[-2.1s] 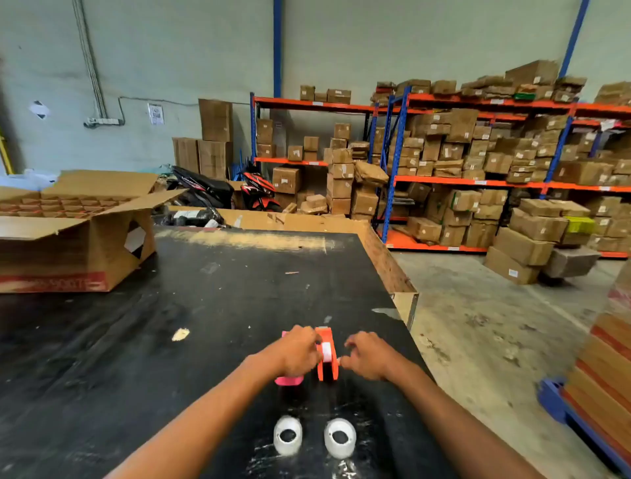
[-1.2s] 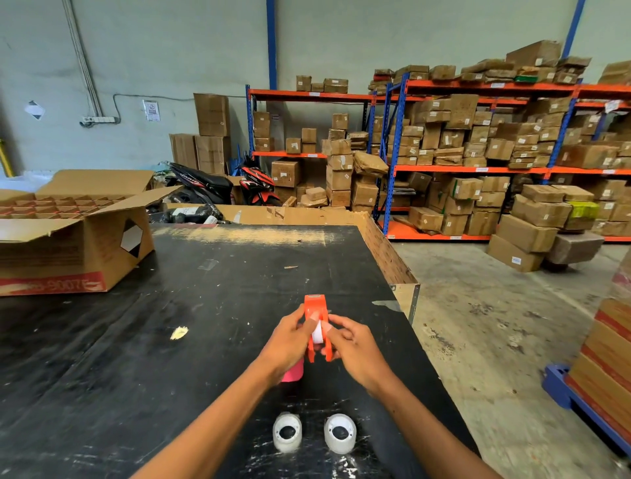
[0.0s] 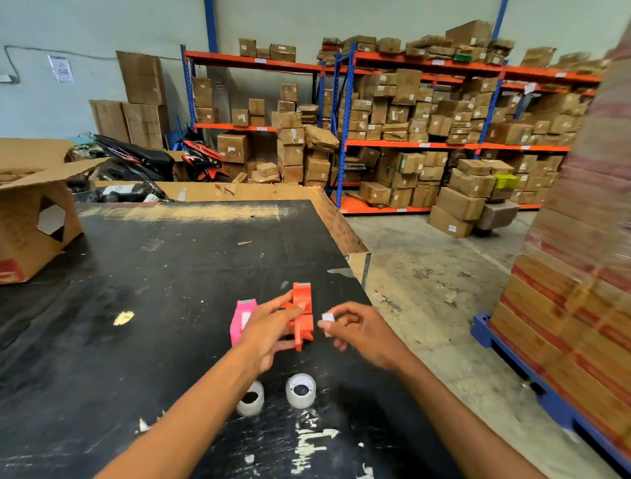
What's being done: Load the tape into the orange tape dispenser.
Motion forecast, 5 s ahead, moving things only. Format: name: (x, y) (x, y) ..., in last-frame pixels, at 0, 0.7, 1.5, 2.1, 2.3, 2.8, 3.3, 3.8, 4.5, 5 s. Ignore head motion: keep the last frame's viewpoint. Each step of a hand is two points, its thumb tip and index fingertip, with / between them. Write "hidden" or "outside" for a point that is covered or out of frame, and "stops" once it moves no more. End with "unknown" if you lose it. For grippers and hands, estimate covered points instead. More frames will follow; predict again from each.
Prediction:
orange tape dispenser body: (301, 314) (259, 333) (244, 332) (244, 325) (254, 328) (256, 328) (249, 327) (252, 317) (246, 315) (247, 331)
orange dispenser side cover: (292, 319) (294, 323) (295, 322) (268, 321) (274, 323) (274, 325) (266, 326) (267, 319) (260, 317) (261, 333)
clear tape roll: (301, 390) (291, 367) (250, 333) (250, 328) (259, 332) (260, 336) (253, 338) (254, 332) (246, 328) (250, 339)
white empty tape core: (327, 320) (337, 351) (347, 388) stops
left hand: (306, 305)/(305, 290) (259, 322)/(258, 305) (242, 322)/(247, 314) (239, 313)/(244, 306) (248, 318)/(254, 308) (249, 319)/(253, 301) (244, 318)/(254, 303) (245, 309)/(249, 283) (237, 302)/(240, 281) (243, 308)/(251, 290)
right hand: (319, 329)/(324, 322) (282, 365)/(290, 340) (282, 295)/(283, 314) (263, 312)/(260, 307) (269, 317)/(265, 309) (272, 325)/(268, 310) (262, 328)/(250, 327) (256, 303)/(245, 289) (240, 324)/(235, 303) (248, 300)/(250, 304)

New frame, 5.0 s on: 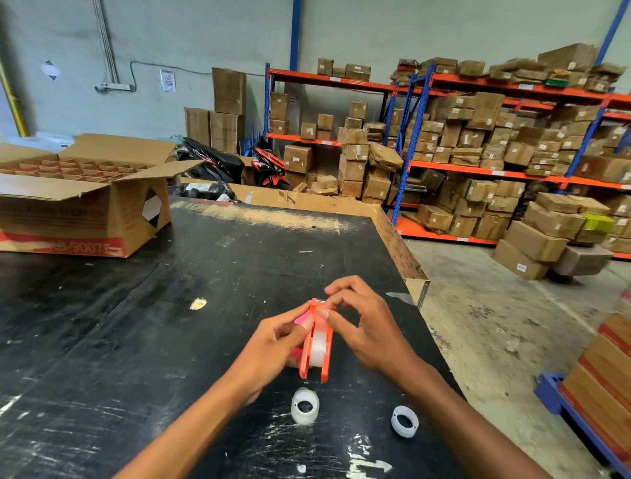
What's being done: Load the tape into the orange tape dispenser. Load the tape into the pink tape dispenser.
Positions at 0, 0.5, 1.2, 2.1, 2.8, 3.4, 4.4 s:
orange tape dispenser body: (314, 341) (319, 348) (340, 346) (366, 325) (346, 331) stops
orange dispenser side cover: (327, 345) (332, 352) (357, 350) (378, 327) (357, 331) stops
pink tape dispenser: (298, 339) (298, 339) (298, 339) (298, 339) (307, 332) (303, 332) (304, 327)
clear tape roll: (317, 349) (317, 360) (328, 360) (355, 335) hidden hidden (352, 333)
white empty tape core: hidden hidden hidden (308, 329) (308, 329) (332, 312) (356, 393)
small clear plastic spindle: hidden hidden hidden hidden hidden (332, 311) (319, 360)
left hand: (315, 317)/(323, 301) (328, 350)/(321, 306) (337, 343)/(333, 311) (352, 324)/(369, 333) (316, 359)/(314, 334) (306, 338)/(296, 299) (321, 352)/(327, 352)
right hand: (321, 311)/(322, 315) (322, 297)/(324, 306) (337, 297)/(334, 311) (362, 331)/(347, 338) (312, 337)/(309, 333) (325, 320)/(322, 296) (360, 401)/(342, 389)

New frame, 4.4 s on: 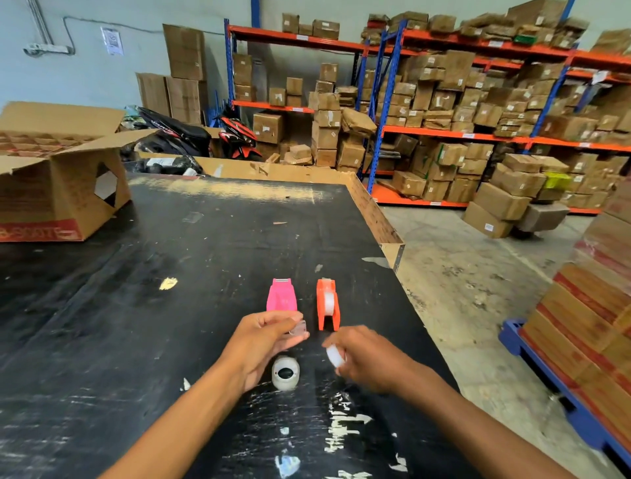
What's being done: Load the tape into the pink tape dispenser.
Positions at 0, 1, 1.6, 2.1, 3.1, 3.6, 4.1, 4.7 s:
clear tape roll: (285, 372) (276, 327) (282, 323) (279, 327) (281, 298) (287, 280) (283, 290) (282, 292)
white empty tape core: (335, 356) (333, 377) stops
small clear plastic spindle: (297, 328) (256, 332) (273, 324) (280, 327) (283, 292) (284, 279) hidden hidden
left hand: (298, 320)/(304, 319) (252, 333)/(256, 327) (272, 318)/(288, 314) (289, 324)/(288, 326) (272, 292)/(293, 300) (273, 295)/(275, 281) (276, 307)/(280, 292) (278, 304)/(280, 292)
right hand: (339, 363)/(321, 353) (275, 338)/(278, 304) (274, 339)/(281, 279) (272, 341)/(273, 286) (274, 306)/(266, 298) (280, 286)/(279, 277) (277, 294)/(288, 295) (279, 292)/(284, 297)

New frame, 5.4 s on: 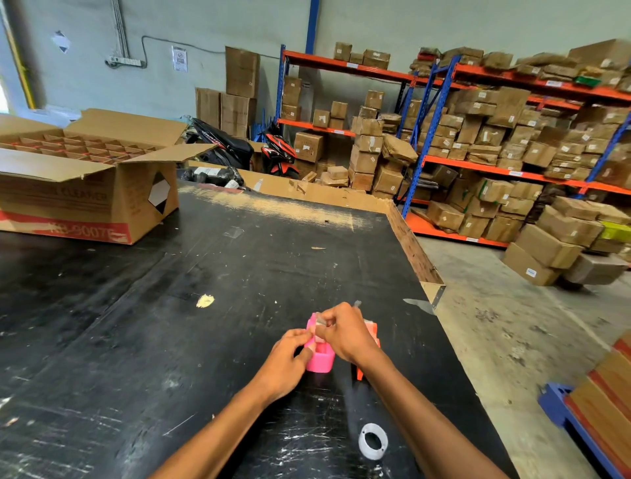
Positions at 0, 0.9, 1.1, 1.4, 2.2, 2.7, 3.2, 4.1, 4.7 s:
left hand: (310, 345)/(320, 336) (312, 347)/(316, 329) (313, 346)/(320, 322) stops
right hand: (321, 329)/(326, 341) (312, 327)/(315, 336) (317, 321)/(321, 324) (325, 318)/(324, 315) (330, 339)/(319, 330) (322, 331)/(323, 338) (321, 337)/(312, 327) (330, 308)/(331, 314) (329, 314)/(326, 318)

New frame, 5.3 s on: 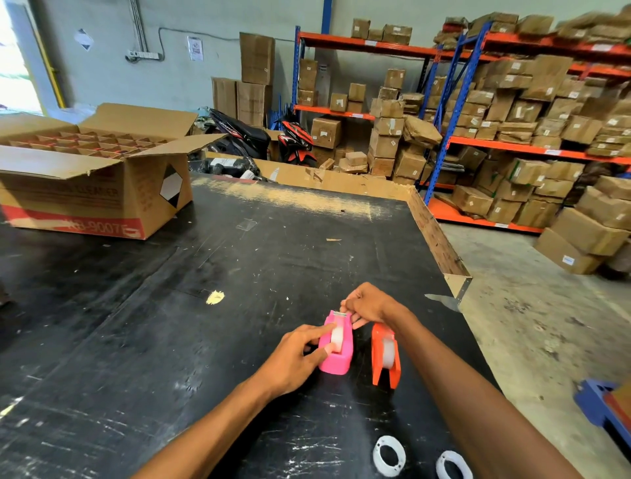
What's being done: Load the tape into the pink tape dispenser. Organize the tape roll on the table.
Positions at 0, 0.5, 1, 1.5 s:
white empty tape core: (454, 468) (454, 468) (449, 470) (302, 370)
white empty tape core: (388, 456) (388, 456) (387, 455) (251, 364)
left hand: (332, 345)/(335, 321) (342, 339)/(344, 314) (404, 476)/(397, 444) (261, 368)/(268, 336)
right hand: (346, 304)/(344, 314) (392, 311)/(386, 314) outside/(433, 450) (296, 383)/(291, 351)

